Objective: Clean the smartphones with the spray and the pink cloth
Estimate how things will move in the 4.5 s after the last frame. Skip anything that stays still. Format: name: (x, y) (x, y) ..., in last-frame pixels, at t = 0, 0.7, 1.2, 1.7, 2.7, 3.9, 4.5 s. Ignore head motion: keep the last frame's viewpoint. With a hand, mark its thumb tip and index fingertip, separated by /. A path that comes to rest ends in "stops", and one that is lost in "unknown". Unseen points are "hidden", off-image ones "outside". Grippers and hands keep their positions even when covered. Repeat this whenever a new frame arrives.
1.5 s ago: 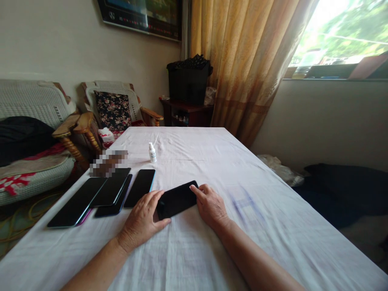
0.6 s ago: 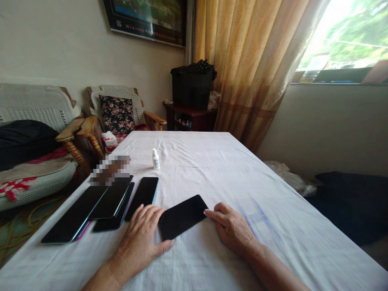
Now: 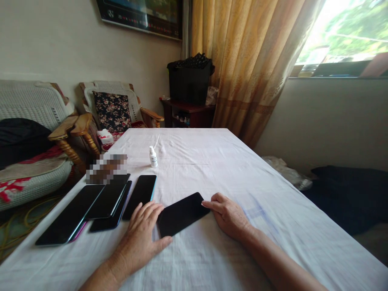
pink cloth: (204, 204) (208, 208) (207, 209) (205, 208) (201, 215) (197, 196) (207, 213)
left hand: (167, 235)/(165, 208) (169, 236)/(165, 208) (170, 236)/(165, 208) (171, 238)/(165, 208) (167, 246)/(168, 216) (177, 254)/(172, 214) (173, 249)/(171, 213)
right hand: (213, 206)/(200, 204) (219, 216)/(204, 209) (218, 218)/(203, 210) (216, 218)/(202, 209) (214, 223)/(199, 213) (208, 200)/(195, 197) (217, 217)/(203, 214)

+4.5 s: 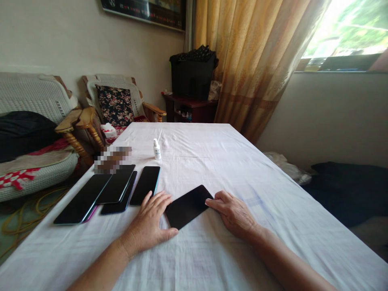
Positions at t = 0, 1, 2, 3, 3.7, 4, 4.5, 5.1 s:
black smartphone: (189, 206) (188, 207) (188, 207) (189, 205) (189, 203) (188, 205) (188, 209) (196, 200)
pink cloth: (208, 201) (203, 199) (196, 192) (240, 210) (238, 208) (232, 214) (224, 206) (219, 193)
left hand: (177, 231)/(174, 201) (176, 230)/(175, 201) (176, 231)/(175, 200) (176, 230)/(170, 200) (171, 224)/(170, 200) (171, 225)/(168, 200) (173, 232)/(168, 202) (184, 221)/(179, 195)
right hand: (218, 204)/(204, 202) (213, 202)/(199, 201) (205, 196)/(192, 195) (233, 193)/(228, 188) (229, 193)/(225, 190) (222, 196)/(218, 193) (221, 201)/(216, 202) (225, 196)/(217, 192)

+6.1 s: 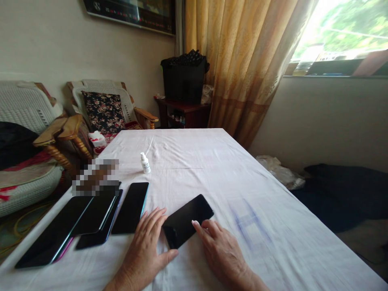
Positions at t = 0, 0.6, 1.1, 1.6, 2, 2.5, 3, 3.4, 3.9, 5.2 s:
black smartphone: (187, 221) (188, 221) (188, 221) (187, 221) (188, 221) (187, 218) (187, 213) (184, 211) (183, 210) (180, 205)
pink cloth: (195, 223) (198, 219) (192, 222) (195, 215) (189, 222) (209, 205) (197, 207) (206, 195) (195, 197) (177, 205)
left hand: (171, 243)/(168, 217) (170, 244)/(167, 217) (172, 246)/(167, 218) (173, 247)/(167, 218) (175, 249)/(168, 216) (176, 244)/(167, 223) (174, 234)/(168, 226) (171, 231)/(167, 227) (169, 228)/(168, 225) (164, 224)/(164, 223)
right hand: (209, 235)/(194, 221) (212, 234)/(196, 219) (206, 232)/(191, 220) (210, 227)/(194, 214) (204, 232)/(189, 220) (221, 216)/(209, 205) (212, 220)/(196, 206) (219, 207)/(206, 194) (207, 210)/(194, 197) (189, 216)/(176, 205)

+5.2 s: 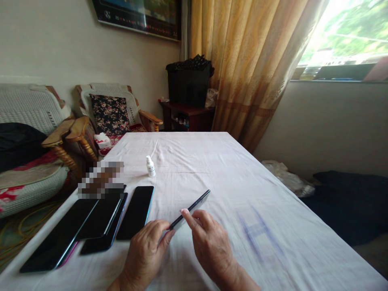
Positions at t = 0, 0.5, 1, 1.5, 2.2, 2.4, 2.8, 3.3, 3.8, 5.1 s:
black smartphone: (187, 212) (186, 212) (187, 213) (187, 213) (186, 214) (187, 214) (186, 215) (186, 216) (187, 215) (194, 227)
pink cloth: (184, 211) (182, 211) (199, 189) (191, 202) (172, 223) (173, 222) (188, 207) (205, 189) (209, 190) (215, 209)
left hand: (170, 231)/(171, 230) (171, 233)/(169, 235) (172, 232)/(170, 235) (172, 231)/(169, 234) (172, 230)/(169, 232) (172, 231)/(170, 232) (170, 231)/(168, 231) (172, 233)/(170, 233) (173, 233)/(171, 233) (177, 246)/(185, 248)
right hand: (196, 224)/(183, 211) (196, 224)/(182, 210) (210, 203)/(198, 190) (202, 215)/(189, 202) (182, 235)/(171, 222) (183, 232)/(172, 221) (200, 216)/(188, 206) (215, 199)/(205, 189) (215, 197)/(208, 190) (226, 221)/(214, 210)

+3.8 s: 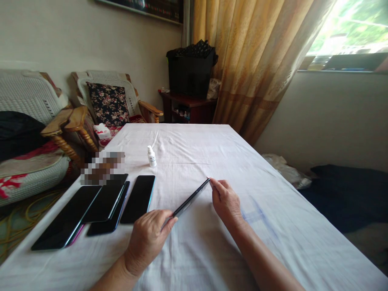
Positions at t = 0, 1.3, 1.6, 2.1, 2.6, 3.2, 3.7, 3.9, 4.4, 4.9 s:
black smartphone: (188, 201) (195, 212) (195, 211) (195, 210) (197, 197) (199, 199) (198, 202) (199, 202) (198, 205) (193, 202)
pink cloth: (210, 179) (215, 197) (211, 203) (212, 196) (212, 207) (214, 199) (210, 207) (212, 201) (211, 203) (205, 213)
left hand: (175, 217)/(172, 218) (179, 229)/(186, 231) (180, 229)/(185, 229) (189, 231)/(181, 204) (178, 203)/(190, 186) (200, 212)/(205, 190) (194, 215)/(205, 195) (193, 216)/(206, 196) (189, 215)/(200, 189) (189, 212)/(182, 189)
right hand: (216, 186)/(208, 179) (225, 208)/(214, 198) (221, 213)/(209, 203) (224, 205)/(210, 198) (222, 215)/(208, 208) (225, 208)/(211, 201) (222, 214)/(208, 206) (223, 211)/(209, 203) (222, 212)/(207, 204) (217, 225)/(201, 215)

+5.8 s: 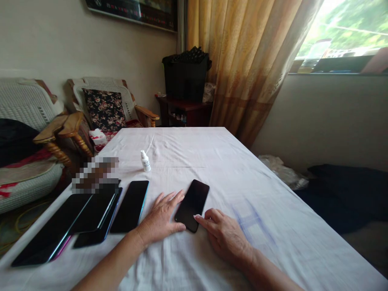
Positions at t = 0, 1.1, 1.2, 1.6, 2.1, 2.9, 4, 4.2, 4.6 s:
pink cloth: (197, 217) (206, 206) (206, 205) (202, 208) (198, 207) (193, 207) (188, 202) (193, 197) (192, 193)
left hand: (182, 225)/(186, 191) (183, 231)/(187, 195) (183, 231)/(187, 195) (181, 229)/(176, 201) (179, 232)/(177, 202) (178, 230)/(175, 204) stops
right hand: (210, 228)/(194, 218) (216, 217)/(203, 206) (216, 217)/(204, 206) (214, 218)/(200, 207) (209, 217)/(196, 206) (202, 217)/(191, 206) (195, 210)/(186, 202) (198, 205)/(190, 197) (199, 200)/(189, 194)

